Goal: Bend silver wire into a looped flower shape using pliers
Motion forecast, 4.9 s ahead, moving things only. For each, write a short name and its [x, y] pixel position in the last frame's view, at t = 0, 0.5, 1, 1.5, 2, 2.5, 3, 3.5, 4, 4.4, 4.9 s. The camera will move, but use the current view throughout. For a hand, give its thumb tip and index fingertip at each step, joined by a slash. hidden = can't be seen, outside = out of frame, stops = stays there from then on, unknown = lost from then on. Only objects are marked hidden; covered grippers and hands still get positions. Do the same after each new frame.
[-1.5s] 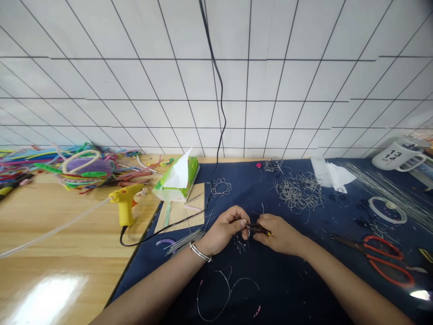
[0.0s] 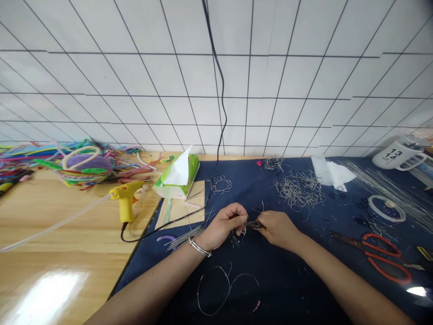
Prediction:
yellow-handled pliers: [258, 226] [258, 219] [255, 224] [267, 213] [269, 208] [266, 209] [289, 197] [285, 243] stops
silver wire flower: [236, 235] [244, 220] [243, 222] [249, 227] [249, 225] [251, 221] [241, 210] [240, 236] [240, 194] [234, 191] [242, 205]
left hand: [247, 217]/[245, 219] [242, 209]/[242, 212] [244, 212]/[244, 215] [245, 211]/[248, 215] [243, 209]/[242, 213] [244, 210]/[244, 209] [236, 204]/[238, 200] [236, 222]/[234, 218] [225, 203]/[226, 196] [229, 188]/[232, 184] [235, 198]/[236, 200]
right hand: [258, 227]/[261, 228] [249, 227]/[257, 220] [247, 229]/[250, 219] [260, 213]/[259, 220] [261, 213]/[258, 218] [259, 215]/[258, 219] [280, 200]/[283, 204] [252, 227]/[251, 217] [249, 186]/[251, 189] [239, 194]/[241, 196] [248, 192]/[247, 195]

